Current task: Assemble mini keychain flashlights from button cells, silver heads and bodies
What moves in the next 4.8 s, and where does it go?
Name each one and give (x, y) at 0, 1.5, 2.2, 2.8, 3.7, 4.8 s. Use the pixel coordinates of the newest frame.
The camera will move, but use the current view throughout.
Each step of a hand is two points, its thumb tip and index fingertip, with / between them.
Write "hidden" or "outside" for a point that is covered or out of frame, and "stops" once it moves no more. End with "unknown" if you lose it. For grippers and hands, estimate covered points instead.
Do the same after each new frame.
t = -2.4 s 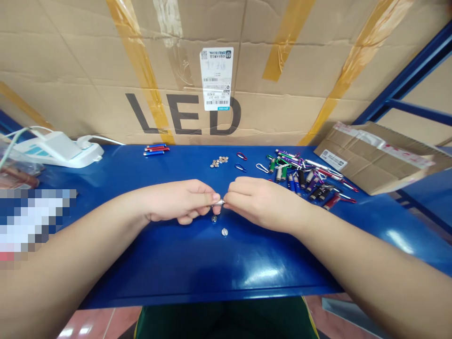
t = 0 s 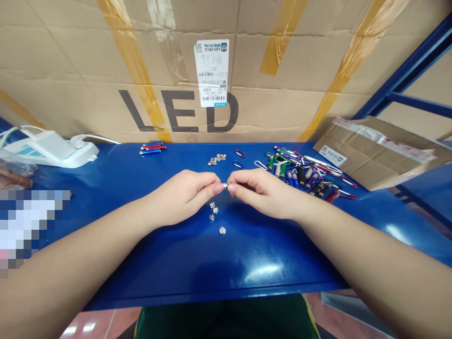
silver flashlight body: (221, 186) (213, 192) (218, 186) (220, 187) (219, 187) (208, 182)
silver flashlight end cap: (226, 186) (222, 189) (225, 186) (226, 187) (225, 187) (218, 181)
silver carabiner clip: (261, 165) (261, 165) (261, 165) (261, 165) (261, 165) (252, 169)
left hand: (222, 186)/(217, 197) (230, 180)/(207, 201) (224, 190)/(218, 194) (224, 193)/(217, 193) (224, 192)/(215, 193) (218, 185)/(213, 188)
right hand: (225, 189)/(236, 200) (231, 190)/(231, 199) (220, 186)/(229, 193) (221, 179)/(234, 197) (223, 179)/(232, 198) (258, 170)/(253, 170)

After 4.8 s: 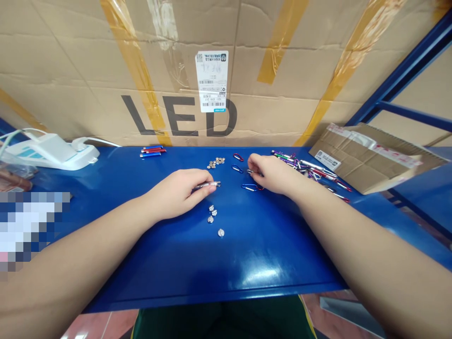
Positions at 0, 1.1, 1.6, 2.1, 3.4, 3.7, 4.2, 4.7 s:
silver flashlight body: (208, 185) (214, 184) (213, 178) (213, 172) (204, 185) (207, 187) (237, 189) (289, 189)
silver flashlight end cap: (218, 184) (220, 184) (218, 177) (217, 171) (214, 181) (216, 184) (241, 179) (290, 180)
silver carabiner clip: (251, 172) (223, 183) (219, 188) (223, 167) (214, 188) (219, 190) (247, 167) (291, 168)
left hand: (217, 188)/(213, 190) (217, 185)/(221, 188) (212, 182)/(221, 180) (220, 177)/(223, 181) (214, 186)/(225, 179) (216, 188)/(222, 184) (224, 206)/(226, 186) (216, 194)/(219, 189)
right hand: (256, 173)/(251, 173) (221, 184)/(228, 181) (223, 196)/(222, 191) (228, 176)/(226, 164) (239, 166)/(240, 161) (218, 209)/(223, 181) (244, 161)/(248, 167) (284, 168)/(287, 167)

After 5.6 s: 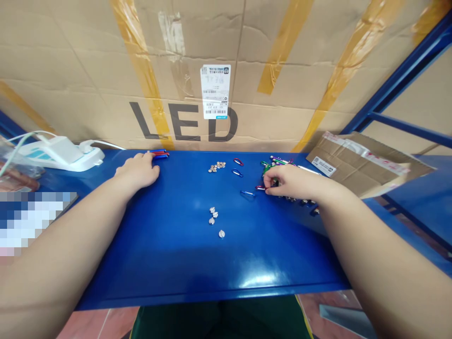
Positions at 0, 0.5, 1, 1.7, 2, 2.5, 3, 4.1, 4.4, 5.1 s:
blue flashlight body: (158, 158) (171, 167) (205, 172) (197, 172) (190, 171) (185, 172) (192, 177) (201, 185) (202, 184) (206, 183)
left hand: (160, 166)/(154, 159) (172, 168)/(175, 163) (210, 174)/(199, 166) (203, 178)/(209, 171) (195, 176)/(200, 169) (193, 179)/(201, 173) (201, 182)/(208, 177) (208, 189)/(217, 187) (208, 188)/(216, 183) (212, 190)/(219, 183)
right hand: (271, 191)/(271, 192) (262, 188)/(260, 185) (239, 195)/(233, 194) (220, 205)/(217, 202) (228, 182)/(222, 176) (221, 181)/(214, 182) (228, 193)/(228, 199) (229, 197)/(222, 201) (229, 195)/(226, 198) (219, 185)/(221, 191)

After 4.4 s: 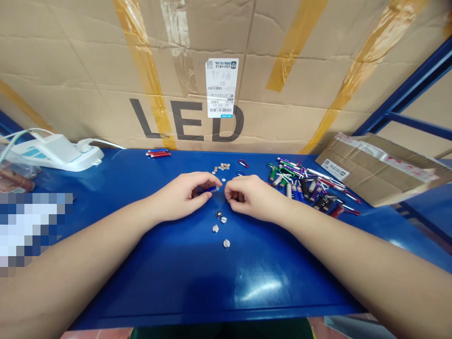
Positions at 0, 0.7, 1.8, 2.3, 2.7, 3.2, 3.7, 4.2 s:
left hand: (212, 193)/(221, 187) (217, 195)/(224, 187) (215, 191)/(217, 188) (214, 193)/(215, 187) (218, 196)/(219, 189) (218, 198)/(221, 191) (215, 194)/(217, 191) (211, 194)/(211, 189)
right hand: (234, 200)/(231, 204) (224, 190)/(227, 197) (225, 199)/(221, 198) (228, 191)/(227, 196) (224, 189)/(225, 195) (225, 193)/(222, 200) (232, 182)/(228, 183) (228, 191)/(224, 189)

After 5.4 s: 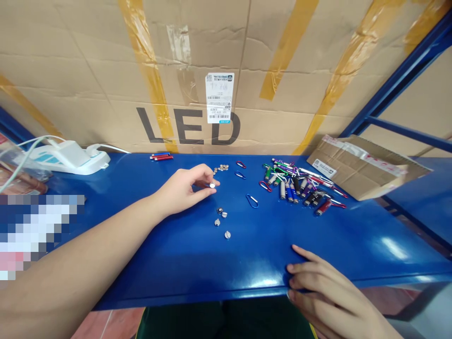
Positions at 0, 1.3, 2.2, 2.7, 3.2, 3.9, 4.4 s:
blue flashlight body: (208, 185) (211, 192) (199, 174) (203, 181) (213, 187) stops
small button cell: hidden hidden (225, 169) (225, 177) (218, 185) hidden hidden
left hand: (215, 191)/(210, 185) (217, 198)/(215, 191) (208, 180)/(202, 173) (211, 188)/(208, 183) (219, 193)/(218, 189) stops
right hand: (300, 297)/(291, 302) (222, 194)/(218, 195) (231, 171)/(223, 166) (228, 178)/(226, 182) (223, 186)/(224, 190) (239, 185)/(238, 188) (229, 208)/(224, 210)

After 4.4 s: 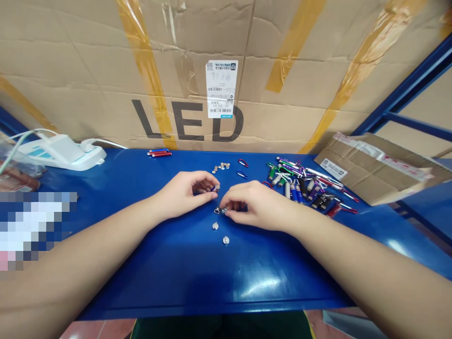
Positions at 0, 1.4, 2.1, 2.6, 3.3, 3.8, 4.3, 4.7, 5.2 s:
blue flashlight body: (210, 189) (212, 190) (208, 192) (209, 192) (217, 196) (216, 192) (211, 190) (219, 192) (213, 190)
silver flashlight end cap: (223, 212) (223, 189) (223, 192) (224, 193) (225, 197) (225, 193) (224, 190) stops
left hand: (219, 195)/(218, 187) (223, 195)/(226, 195) (223, 197)/(223, 194) (223, 197)/(225, 197) (223, 195)/(223, 205) (226, 195)/(224, 203) (224, 192)/(220, 195) (224, 195)/(218, 198) (223, 192)/(219, 194)
right hand: (228, 211)/(222, 213) (225, 192)/(229, 193) (218, 196)/(227, 199) (223, 195)/(228, 202) (225, 200)/(233, 208) (222, 197)/(234, 209) (226, 189)/(232, 201) (220, 188)/(233, 198) (225, 185)/(235, 200)

